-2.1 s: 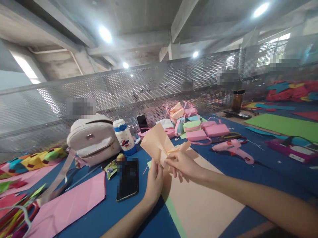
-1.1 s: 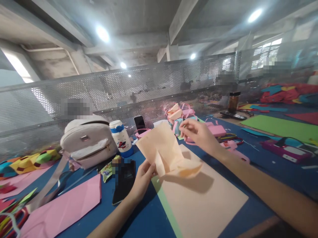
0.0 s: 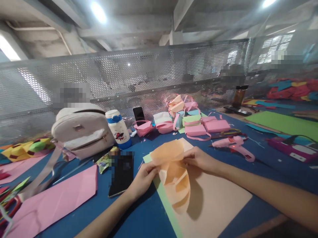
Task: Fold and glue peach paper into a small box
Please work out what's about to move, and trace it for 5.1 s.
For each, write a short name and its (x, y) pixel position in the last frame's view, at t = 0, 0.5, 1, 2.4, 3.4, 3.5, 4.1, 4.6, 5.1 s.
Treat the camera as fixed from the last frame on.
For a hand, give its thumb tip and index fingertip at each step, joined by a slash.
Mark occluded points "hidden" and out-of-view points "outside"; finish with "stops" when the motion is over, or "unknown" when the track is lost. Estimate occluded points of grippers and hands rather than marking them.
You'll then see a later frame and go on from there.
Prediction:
creased, partly folded peach paper: (173, 171) (171, 164) (168, 160) (169, 166) (168, 163) (172, 168) (174, 165) (172, 155) (170, 148)
right hand: (178, 162)/(181, 169) (177, 162)/(176, 165) (182, 163)/(183, 166) (174, 169)/(171, 144) (175, 152)/(172, 156) (177, 153)/(172, 150) (194, 181)/(177, 176) (186, 173)/(178, 175) (183, 160)/(178, 158)

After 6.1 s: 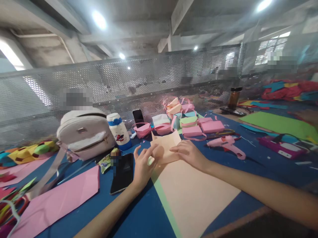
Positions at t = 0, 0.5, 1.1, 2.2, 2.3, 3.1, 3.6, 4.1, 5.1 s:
left hand: (155, 155)/(159, 145) (160, 158)/(162, 156) (159, 157)/(161, 157) (165, 159)/(167, 162) (164, 160)/(166, 163) (165, 167)/(167, 175) (162, 162)/(161, 167) (160, 167)/(158, 166) (160, 170)/(157, 167)
right hand: (175, 153)/(170, 152) (175, 155)/(172, 151) (176, 154)/(174, 154) (173, 156)/(173, 158) (174, 155)/(175, 158) (175, 163)/(175, 167) (175, 159)/(175, 163) (178, 162)/(175, 158) (175, 167)/(177, 160)

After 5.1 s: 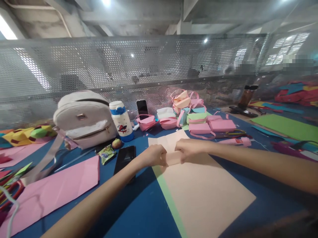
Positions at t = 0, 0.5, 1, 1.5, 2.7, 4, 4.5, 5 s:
creased, partly folded peach paper: (169, 147) (169, 148) (169, 150) (170, 150) (167, 155) (164, 154) (166, 155) (163, 158)
left hand: (165, 167)/(162, 163) (165, 163)/(163, 164) (164, 160)/(161, 169) (166, 170)/(165, 173) (166, 165)/(163, 174) (172, 169)/(174, 171) (162, 173)/(166, 171) (168, 165)/(172, 169)
right hand: (181, 164)/(184, 158) (178, 160)/(182, 159) (177, 157)/(178, 161) (179, 170)/(181, 169) (173, 163)/(172, 167) unknown

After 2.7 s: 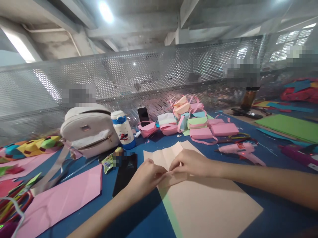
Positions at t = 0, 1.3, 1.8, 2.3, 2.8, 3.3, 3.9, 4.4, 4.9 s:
creased, partly folded peach paper: (166, 163) (163, 162) (166, 163) (163, 167) (163, 166) (165, 178) (172, 193) stops
left hand: (166, 174)/(163, 183) (172, 178)/(174, 180) (162, 182)/(167, 180) (168, 174)/(172, 178) (166, 174)/(165, 181) (173, 200)/(180, 182) (181, 187)/(182, 181) (181, 188)/(181, 177) (180, 186)/(178, 170)

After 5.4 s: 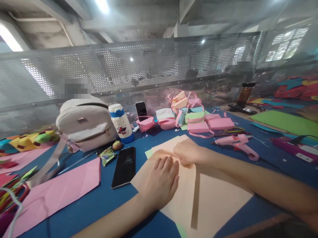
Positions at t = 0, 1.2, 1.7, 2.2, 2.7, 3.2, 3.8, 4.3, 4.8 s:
creased, partly folded peach paper: (169, 184) (169, 182) (166, 180) (166, 181) (166, 179) (165, 178) (164, 176) (163, 175) (162, 173)
left hand: (178, 176)/(179, 164) (179, 178)/(178, 166) (178, 176)/(175, 161) (177, 176)/(177, 162) (178, 176)/(179, 161) (178, 177)/(178, 162) (176, 174)/(177, 163) (175, 174)/(177, 163) (172, 171)/(179, 162)
right hand: (187, 163)/(183, 160) (173, 155)/(176, 158) (179, 157)/(177, 158) (191, 164)/(184, 159) (180, 158)/(181, 156) (171, 155)/(176, 156) (171, 151)/(174, 154) (168, 153)/(174, 155) unknown

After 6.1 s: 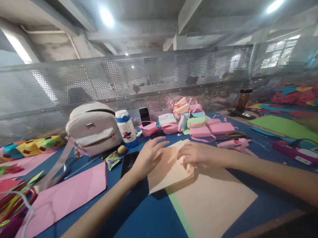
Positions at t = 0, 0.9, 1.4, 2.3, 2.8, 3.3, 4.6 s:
creased, partly folded peach paper: (168, 169) (167, 141) (167, 142) (170, 138) (164, 136) (166, 138) (164, 144)
left hand: (161, 154)/(170, 145) (138, 132)/(148, 129) (165, 159)/(170, 142) (162, 148)/(168, 148) (157, 146)/(162, 145) (163, 154)/(165, 151) (163, 156)/(167, 158)
right hand: (189, 160)/(186, 167) (179, 142)/(179, 146) (177, 144)/(172, 146) (180, 147)/(174, 145) (182, 143)/(181, 132) (163, 162)/(161, 159) (169, 163)/(170, 167)

